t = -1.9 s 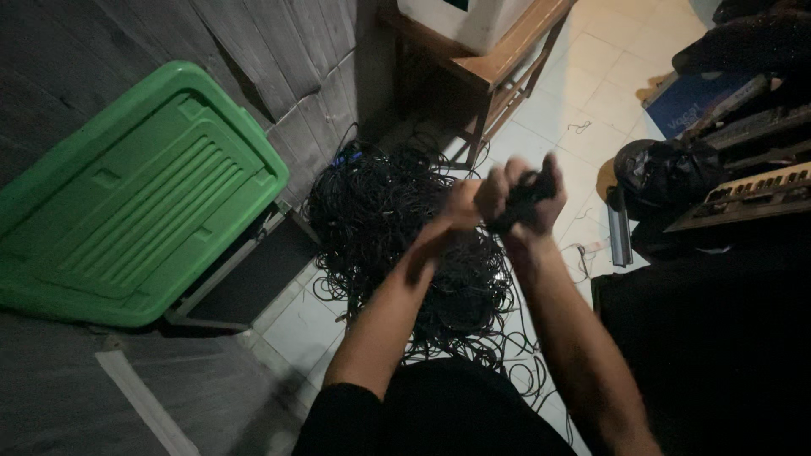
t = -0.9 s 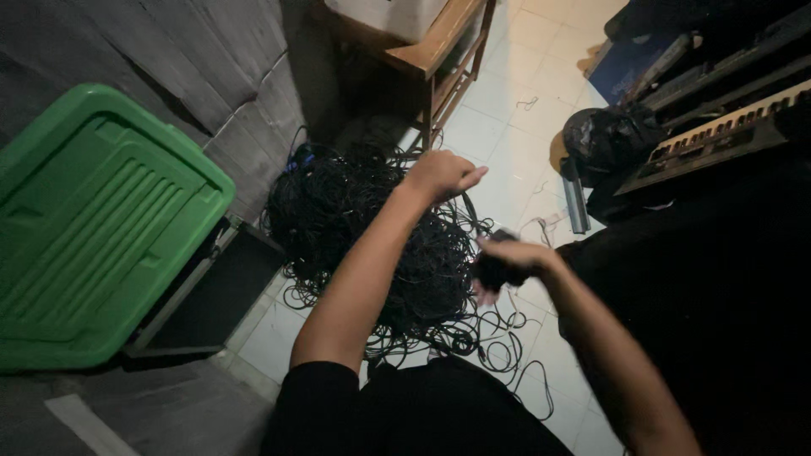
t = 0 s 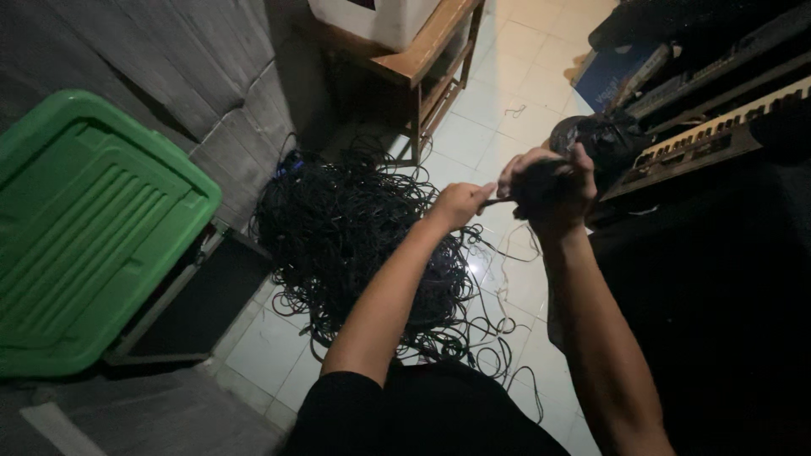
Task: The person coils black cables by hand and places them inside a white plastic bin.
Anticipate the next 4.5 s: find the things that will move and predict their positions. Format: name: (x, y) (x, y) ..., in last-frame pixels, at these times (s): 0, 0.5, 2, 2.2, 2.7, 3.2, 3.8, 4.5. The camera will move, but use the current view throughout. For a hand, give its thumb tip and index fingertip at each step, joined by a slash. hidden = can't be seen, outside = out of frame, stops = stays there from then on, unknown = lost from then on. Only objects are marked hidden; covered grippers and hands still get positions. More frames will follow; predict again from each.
black coiled cable: (545, 187) (551, 186) (534, 178) (564, 168) (527, 192) (517, 224) (511, 245) (545, 193)
left hand: (494, 186)/(480, 212) (501, 225)/(494, 219) (490, 217)/(482, 220) (484, 217)/(477, 218) (476, 203)/(471, 199) (473, 186)/(467, 193) (460, 203)/(458, 203) (462, 195)/(460, 195)
right hand: (585, 143)/(522, 171) (499, 166)/(514, 179) (580, 148)/(532, 133) (548, 134)/(522, 131) (468, 195)/(489, 217) (468, 226)/(498, 244) (547, 224)/(495, 244) (487, 182)/(526, 194)

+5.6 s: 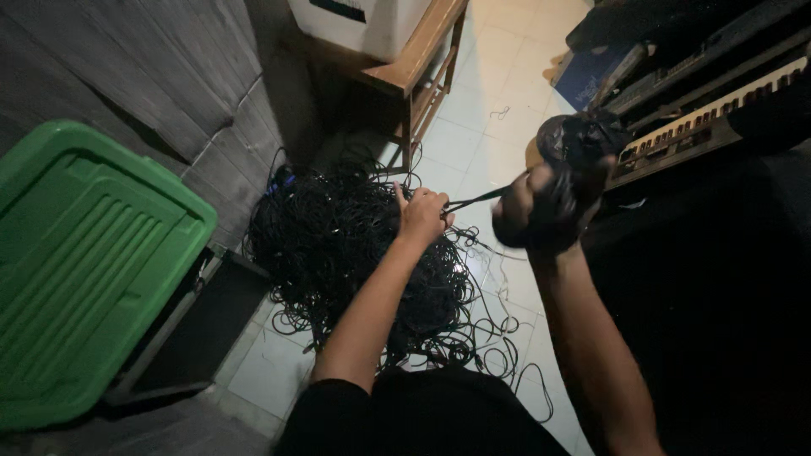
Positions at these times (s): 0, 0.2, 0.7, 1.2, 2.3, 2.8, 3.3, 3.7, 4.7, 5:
black coiled cable: (553, 213) (550, 172) (588, 180) (623, 182) (646, 199) (616, 220) (519, 310) (588, 193) (724, 200) (666, 179)
left hand: (451, 219)/(444, 207) (438, 227)/(437, 224) (457, 204)/(445, 184) (500, 242)/(497, 225) (370, 209)/(370, 211) (332, 195)/(330, 197) (408, 176)/(409, 180) (457, 247)/(457, 244) (390, 275)/(391, 273) (371, 240)/(374, 242)
right hand: (618, 164)/(538, 190) (607, 151)/(531, 141) (550, 151)/(532, 145) (576, 153)/(563, 148) (591, 181)/(605, 179) (546, 237)/(580, 252) (549, 308)/(504, 361) (626, 189)/(544, 154) (554, 185)/(579, 133) (545, 192)/(566, 160)

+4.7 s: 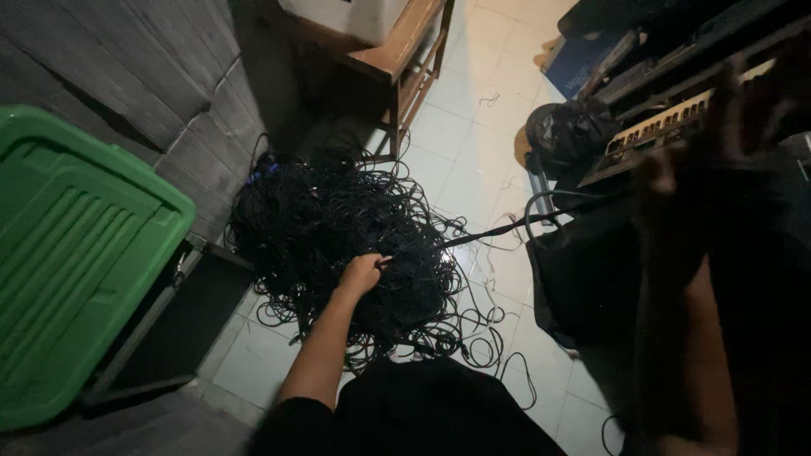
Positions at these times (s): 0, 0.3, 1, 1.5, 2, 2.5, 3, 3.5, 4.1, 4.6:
black coiled cable: (716, 190) (660, 168) (539, 292) (571, 211) (577, 179) (521, 213) (472, 274) (555, 202) (527, 241) (491, 270)
left hand: (381, 264)/(382, 262) (362, 229)/(364, 231) (318, 96)/(330, 128) (420, 160)/(422, 187) (461, 185)/(449, 197) (465, 166)/(441, 168) (506, 214)/(494, 213) (474, 241)/(470, 240) (475, 199)/(460, 199) (493, 203)/(481, 205)
right hand: (549, 175)/(575, 122) (539, 183)/(561, 149) (529, 259)/(509, 313) (627, 185)/(542, 143) (525, 150)/(589, 100) (483, 234)/(483, 224) (497, 266)/(442, 279) (483, 205)/(492, 151) (486, 256)/(498, 251) (546, 258)/(457, 247)

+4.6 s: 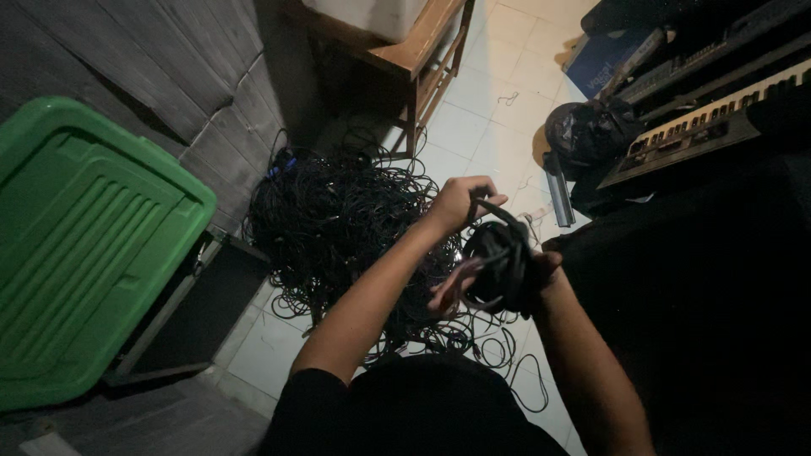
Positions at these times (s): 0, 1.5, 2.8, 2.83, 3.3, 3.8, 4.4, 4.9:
black coiled cable: (502, 266) (497, 294) (513, 255) (510, 256) (496, 278) (511, 270) (513, 283) (546, 278)
left hand: (506, 200)/(493, 202) (525, 228)/(520, 219) (510, 220)/(481, 217) (512, 211)/(481, 212) (517, 200)/(503, 220) (493, 233)/(522, 234) (496, 268)/(517, 253) (540, 246)/(548, 252)
right hand: (559, 255)/(470, 242) (498, 329)/(480, 317) (490, 232)/(484, 256) (492, 230)/(480, 257) (539, 230)/(466, 257) (565, 232)/(482, 247) (556, 247)/(486, 255) (576, 245)/(513, 261)

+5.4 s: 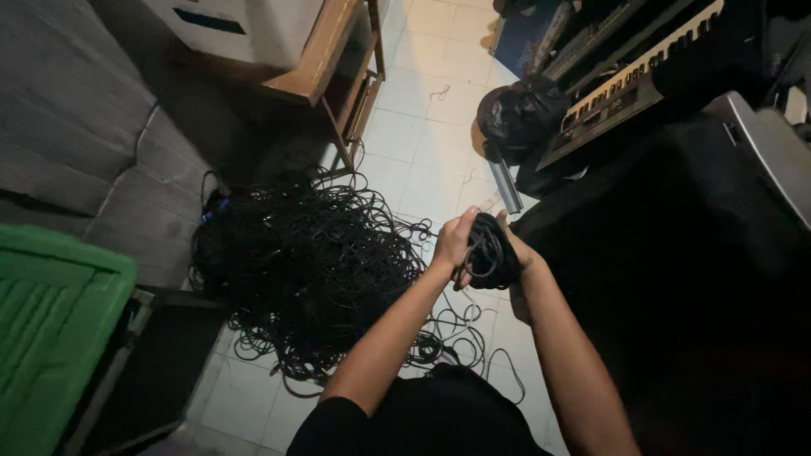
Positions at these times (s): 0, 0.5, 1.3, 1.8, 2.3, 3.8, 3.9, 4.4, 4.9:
black coiled cable: (489, 251) (525, 231) (527, 105) (495, 19) outside outside outside outside outside
left hand: (471, 209)/(482, 226) (498, 187)/(511, 220) (502, 73)/(512, 101) (460, 15)/(464, 45) outside outside outside outside outside
right hand: (505, 209)/(466, 234) (532, 192)/(499, 217) (538, 83)/(515, 104) (489, 40)/(506, 4) outside outside outside outside outside

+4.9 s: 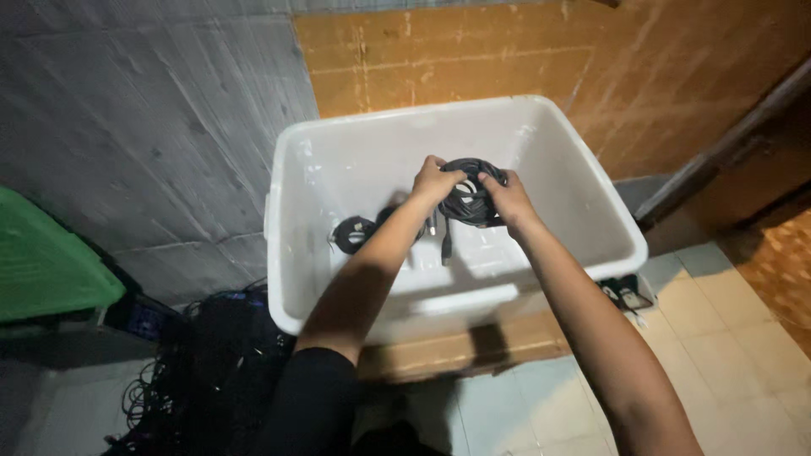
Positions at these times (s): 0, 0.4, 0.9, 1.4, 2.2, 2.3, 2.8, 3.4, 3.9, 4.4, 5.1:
black coiled cable: (473, 193) (460, 173) (447, 183) (441, 188) (440, 191) (439, 192) (429, 192) (429, 192) (429, 192) (429, 192) hidden
left hand: (463, 176)/(443, 164) (452, 169)/(436, 163) (441, 188)/(425, 182) (433, 194)/(417, 190) (431, 195)/(417, 192) (429, 192)/(416, 188) (438, 180)/(434, 180) (379, 156)/(366, 142) (197, 204)/(172, 191) outside outside
right hand: (484, 176)/(492, 176) (470, 165)/(477, 163) (454, 182)/(462, 183) (446, 194)/(454, 193) (440, 198)/(438, 197) (436, 200)/(438, 198) (437, 187)/(439, 188) (382, 158)/(387, 141) (202, 205)/(196, 183) outside outside

